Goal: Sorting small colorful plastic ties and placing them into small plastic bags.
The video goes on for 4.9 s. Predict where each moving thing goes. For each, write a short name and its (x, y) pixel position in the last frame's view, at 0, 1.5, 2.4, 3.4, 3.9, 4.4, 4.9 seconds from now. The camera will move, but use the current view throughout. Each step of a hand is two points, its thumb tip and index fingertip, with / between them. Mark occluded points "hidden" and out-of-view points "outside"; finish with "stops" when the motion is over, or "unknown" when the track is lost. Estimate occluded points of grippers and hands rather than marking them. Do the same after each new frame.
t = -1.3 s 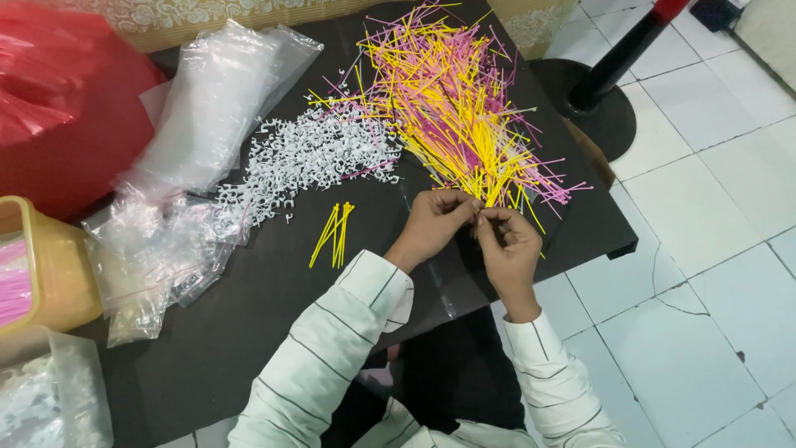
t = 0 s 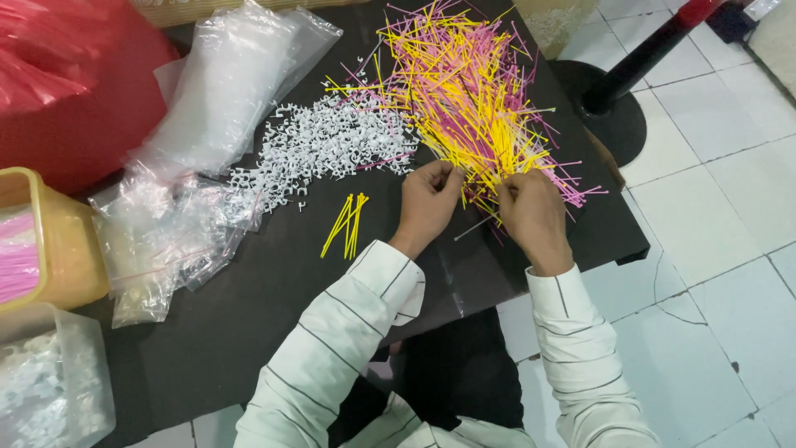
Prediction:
handful of yellow plastic ties: hidden (475, 185) (474, 170) (467, 179) (464, 185) (472, 166) (471, 182)
left hand: (456, 172)/(462, 178) (473, 161)/(481, 178) (470, 166)/(480, 171) (475, 179)/(496, 171) (453, 157)/(467, 157) (472, 168)/(472, 131) (473, 176)/(483, 147)
right hand: (494, 190)/(500, 191) (479, 189)/(475, 199) (472, 186)/(473, 194) (480, 164)/(464, 152) (475, 192)/(465, 181) (478, 193)/(467, 210) (470, 194)/(460, 213)

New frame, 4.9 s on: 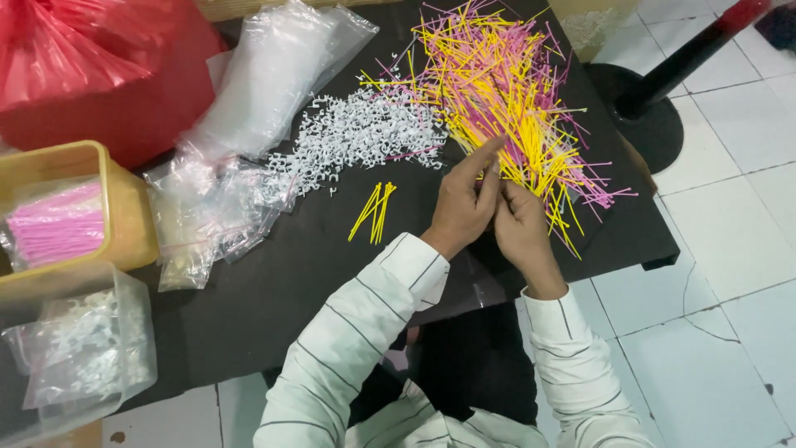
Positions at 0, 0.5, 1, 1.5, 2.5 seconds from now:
small bundle of yellow plastic ties: (374, 212) (374, 208) (388, 208) (394, 205) (391, 212)
handful of yellow plastic ties: (495, 174) (407, 195) hidden hidden hidden
left hand: (497, 168)/(509, 139) (365, 236)/(355, 211) (381, 234)/(380, 219) (387, 227)/(396, 213) (497, 169)/(502, 166)
right hand: (493, 186)/(483, 205) (417, 204)/(419, 218) (396, 221)/(399, 220) (451, 224)/(447, 217) (520, 137)/(535, 148)

